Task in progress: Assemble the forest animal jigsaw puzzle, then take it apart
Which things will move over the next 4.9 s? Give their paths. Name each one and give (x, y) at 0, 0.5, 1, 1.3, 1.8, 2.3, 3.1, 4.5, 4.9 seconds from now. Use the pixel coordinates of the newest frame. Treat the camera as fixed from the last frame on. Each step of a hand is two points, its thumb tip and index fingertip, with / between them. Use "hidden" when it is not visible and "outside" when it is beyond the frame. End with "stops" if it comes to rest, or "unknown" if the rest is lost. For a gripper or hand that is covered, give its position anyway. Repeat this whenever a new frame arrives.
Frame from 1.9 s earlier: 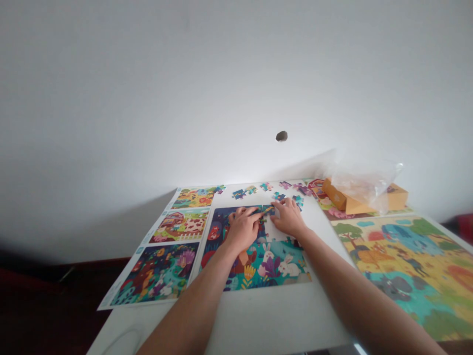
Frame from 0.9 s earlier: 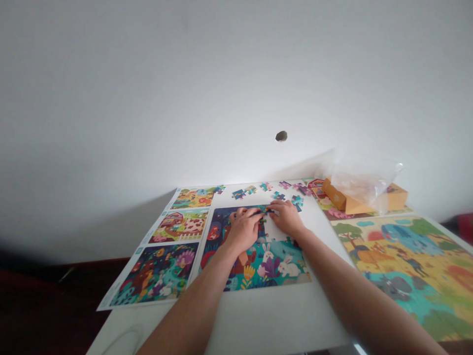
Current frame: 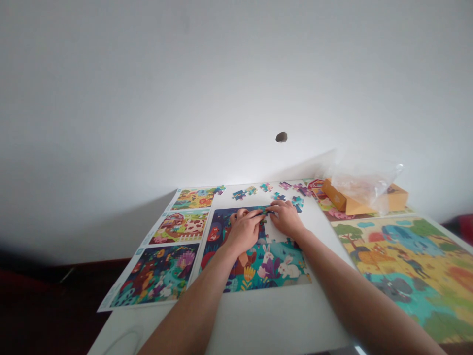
blue puzzle edge piece with yellow mark: (239, 195) (239, 195) (239, 195) (239, 195) (239, 195) (239, 195) (239, 195) (247, 197) (271, 213)
left hand: (258, 222)/(268, 215) (258, 222)/(268, 214) (258, 222)/(268, 215) (258, 223)/(268, 215) (258, 222)/(267, 217) (258, 222)/(267, 217) (258, 222)/(268, 216) (248, 215)/(249, 209) (262, 222)/(260, 202)
right hand: (272, 213)/(266, 209) (275, 215)/(263, 209) (274, 214)/(264, 211) (272, 212)/(266, 205) (274, 207)/(281, 203) (278, 209)/(287, 207) (270, 213)/(266, 209) (251, 192)/(251, 191) (280, 209)/(276, 201)

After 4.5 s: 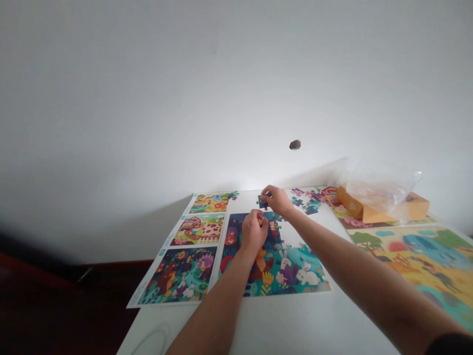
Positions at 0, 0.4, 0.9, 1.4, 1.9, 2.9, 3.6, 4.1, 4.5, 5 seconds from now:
blue puzzle edge piece with yellow mark: (262, 202) (287, 218) (282, 217) (279, 212) (278, 212) (280, 209) (280, 209) (281, 209) (286, 208) (294, 212)
left hand: (263, 220)/(264, 214) (278, 227)/(275, 207) (277, 226)/(277, 210) (271, 220)/(271, 205) (271, 219)/(270, 204) (270, 217)/(270, 205) (272, 217)/(271, 208) (272, 217)/(272, 209) (275, 219)/(275, 208) (279, 230)/(282, 223)
right hand: (265, 198)/(265, 196) (295, 215)/(291, 207) (288, 211)/(287, 207) (287, 216)/(285, 208) (286, 213)/(284, 212) (289, 209)/(287, 209) (289, 209)/(287, 208) (283, 221)/(284, 198) (293, 210)/(289, 200) (302, 215)/(291, 212)

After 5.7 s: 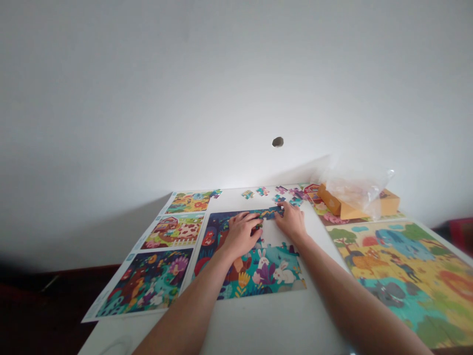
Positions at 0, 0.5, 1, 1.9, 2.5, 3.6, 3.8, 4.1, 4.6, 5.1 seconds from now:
right hand: (278, 213)/(279, 205) (276, 214)/(277, 207) (278, 214)/(276, 206) (277, 215)/(270, 212) (276, 216)/(268, 214) (296, 212)/(298, 203) (296, 213)/(295, 204) (290, 212)/(288, 200) (291, 211)/(288, 200) (291, 205)/(289, 204)

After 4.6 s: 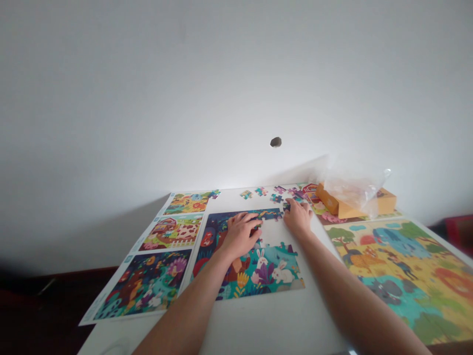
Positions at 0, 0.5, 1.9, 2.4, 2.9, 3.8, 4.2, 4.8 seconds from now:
dark blue puzzle corner piece: (286, 206) (288, 206) (258, 213) (259, 211) (260, 212) (261, 211) (292, 194) (287, 193)
left hand: (259, 230)/(263, 225) (259, 230)/(263, 225) (253, 216)/(254, 211) (255, 219)/(254, 212) (255, 219)/(257, 208) (256, 220)/(255, 215) stops
right hand: (289, 211)/(286, 200) (289, 205)/(288, 204) (265, 215)/(262, 208) (263, 215)/(263, 218) (268, 211)/(263, 206) (266, 218)/(264, 201) (300, 197)/(298, 190) (294, 197)/(296, 190)

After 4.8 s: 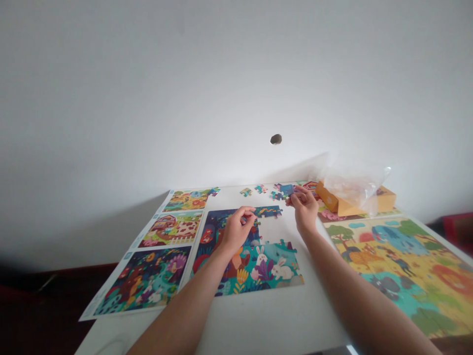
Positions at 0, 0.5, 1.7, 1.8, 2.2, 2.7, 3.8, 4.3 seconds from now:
dark blue puzzle corner piece: (287, 190) (260, 206) (259, 206) (259, 206) (259, 206) (259, 206) (289, 205) (286, 209)
left hand: (254, 216)/(255, 212) (256, 216)/(253, 199) (253, 215)/(253, 200) (253, 214)/(252, 200) (253, 214)/(253, 200) (253, 214)/(252, 199) (255, 223)/(262, 214) (258, 225)/(265, 219)
right hand: (294, 194)/(296, 188) (269, 209)/(270, 196) (265, 213)/(264, 199) (265, 213)/(263, 199) (265, 212)/(263, 199) (265, 216)/(264, 199) (294, 202)/(291, 197) (288, 205)/(288, 203)

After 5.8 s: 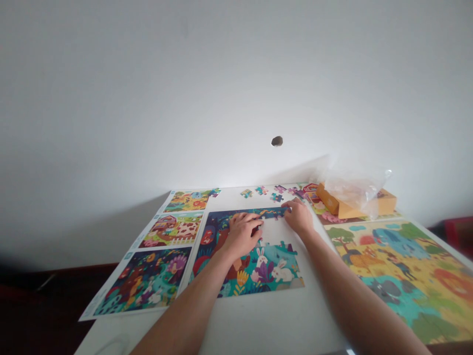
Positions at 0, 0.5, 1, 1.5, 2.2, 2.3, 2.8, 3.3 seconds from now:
turquoise patterned puzzle piece: (298, 202) (298, 202) hidden hidden (282, 198) stops
right hand: (290, 211)/(282, 208) (276, 219)/(270, 215) (290, 211)/(288, 205) (291, 210)/(288, 205) (284, 212)/(280, 204) (282, 212)/(279, 203) (285, 209)/(286, 201) (288, 207)/(292, 206)

